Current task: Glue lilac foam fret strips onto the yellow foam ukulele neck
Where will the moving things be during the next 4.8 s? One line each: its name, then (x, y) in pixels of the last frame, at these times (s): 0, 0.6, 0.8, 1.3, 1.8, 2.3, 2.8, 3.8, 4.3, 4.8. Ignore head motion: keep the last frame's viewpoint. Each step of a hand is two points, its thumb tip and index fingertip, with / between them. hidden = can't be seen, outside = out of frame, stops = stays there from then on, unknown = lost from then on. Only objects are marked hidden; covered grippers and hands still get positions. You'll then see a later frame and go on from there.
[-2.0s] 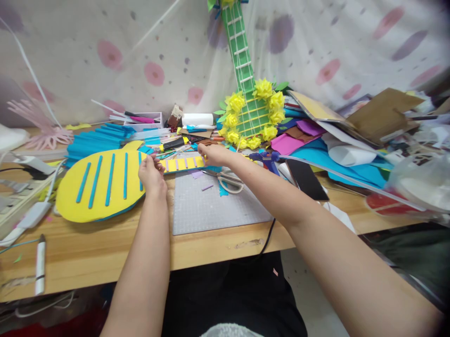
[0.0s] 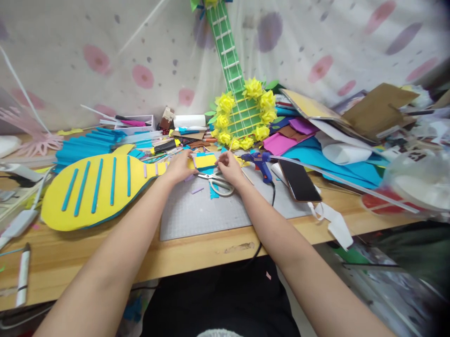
lilac foam fret strip: (198, 191) (198, 191) (198, 191) (198, 191) (196, 191) (204, 173) (210, 165) (213, 163) hidden hidden
right hand: (220, 164)/(219, 159) (219, 165)/(219, 159) (219, 166)/(219, 159) (219, 165)/(218, 159) (202, 191)/(196, 184) (205, 175)/(207, 170) (209, 166)/(214, 162) (212, 166)/(210, 159) (211, 169)/(205, 165) (211, 169)/(205, 165)

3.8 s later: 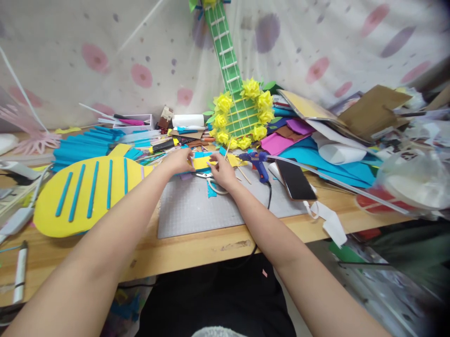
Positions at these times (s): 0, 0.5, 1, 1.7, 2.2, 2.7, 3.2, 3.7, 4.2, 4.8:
blue hot glue gun: (257, 162) (257, 162) (257, 162) (257, 162) (257, 162) (257, 162) (257, 162) (257, 161) (257, 158) (222, 155)
lilac foam fret strip: (193, 164) hidden hidden (184, 166) stops
lilac foam fret strip: (211, 162) hidden hidden hidden hidden hidden hidden (183, 195) stops
left hand: (195, 171)/(194, 158) (194, 169)/(193, 160) (194, 168)/(193, 159) (173, 127)/(175, 134) (185, 170)/(181, 177) (195, 186)/(197, 182) (199, 174)/(197, 174) (174, 166)/(169, 163) (173, 167)/(168, 162) (178, 170)/(175, 166)
right hand: (210, 165)/(208, 158) (209, 168)/(203, 164) (209, 168)/(203, 164) (210, 168)/(203, 164) (211, 166)/(205, 160) (209, 168)/(207, 156) (197, 178)/(195, 164) (256, 166)/(263, 170) (251, 165)/(256, 164) (219, 163)/(222, 170)

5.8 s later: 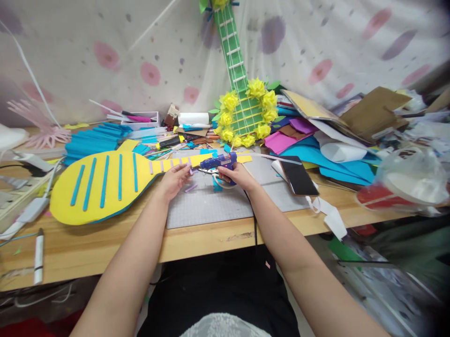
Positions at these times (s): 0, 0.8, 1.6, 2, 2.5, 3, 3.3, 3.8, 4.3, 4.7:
blue hot glue gun: (221, 163) (238, 152) (260, 142) (221, 155) (219, 164) (218, 164) (217, 165) (218, 164) stops
right hand: (217, 168)/(222, 175) (234, 158)/(237, 168) (252, 149)/(261, 152) (218, 162)/(225, 169) (215, 169)/(222, 176) (214, 172)/(220, 176) (214, 172)/(221, 176) (215, 171)/(221, 174) (215, 168)/(220, 171) (216, 166)/(218, 166)

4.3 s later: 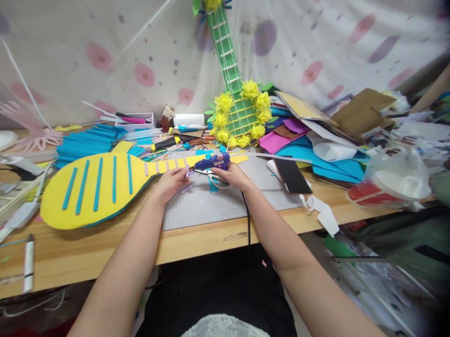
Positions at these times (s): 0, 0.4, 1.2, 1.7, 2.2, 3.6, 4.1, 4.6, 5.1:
blue hot glue gun: (214, 163) (216, 162) (214, 167) (219, 163) (258, 155) (255, 159) stops
lilac foam fret strip: (187, 172) (188, 173) (187, 172) (185, 171) (185, 170) (183, 165) (182, 163) (194, 158) (194, 159)
left hand: (190, 170)/(190, 171) (190, 170)/(191, 172) (189, 169)/(190, 170) (187, 168)/(187, 169) (185, 167)/(185, 168) (181, 163)/(184, 163) (178, 161)/(185, 161) (152, 155)/(157, 159) (153, 155)/(159, 159)
right hand: (211, 169)/(216, 171) (212, 167)/(214, 167) (210, 174)/(213, 175) (216, 169)/(219, 175) (251, 157)/(255, 158) (182, 176)/(183, 155) (183, 165)/(190, 153) (199, 162)/(190, 152) (197, 161)/(187, 153)

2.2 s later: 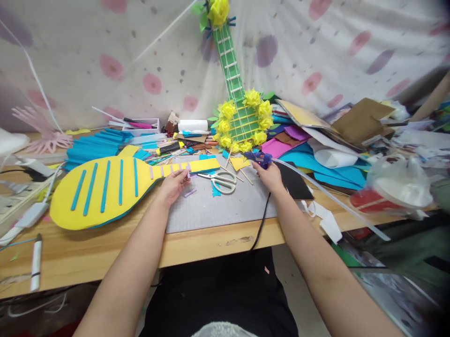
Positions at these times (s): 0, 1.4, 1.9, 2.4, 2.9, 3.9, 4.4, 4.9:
lilac foam fret strip: (189, 174) (187, 169) (187, 167) (198, 162) (198, 163) (198, 163) (198, 165) (198, 167)
left hand: (189, 171)/(189, 171) (186, 167)/(188, 167) (182, 165)/(189, 165) (158, 159)/(163, 162) (159, 159)/(164, 163) (159, 159)/(164, 163) (193, 171)/(189, 156) (195, 175)/(191, 160)
right hand: (253, 162)/(257, 163) (186, 180)/(188, 159) (188, 169)/(194, 158) (202, 167)/(194, 157) (201, 166)/(191, 157) (201, 168)/(191, 156) (200, 167)/(200, 158) (199, 168)/(198, 162)

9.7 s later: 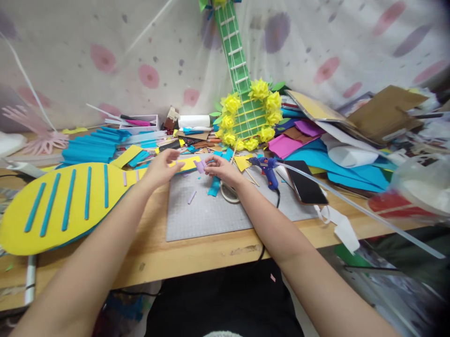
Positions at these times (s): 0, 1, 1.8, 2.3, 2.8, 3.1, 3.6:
small lilac foam sheet: (201, 167) (165, 164) (165, 167) (171, 168) stops
left hand: (185, 165)/(181, 156) (168, 161)/(166, 160) (168, 167)/(167, 165) (175, 168)/(174, 166) unknown
right hand: (204, 169)/(206, 164) (219, 149)/(216, 149) (213, 152)/(211, 152) (205, 163)/(205, 158) (185, 155)/(186, 151) (183, 158)/(182, 151) (183, 160)/(182, 154)

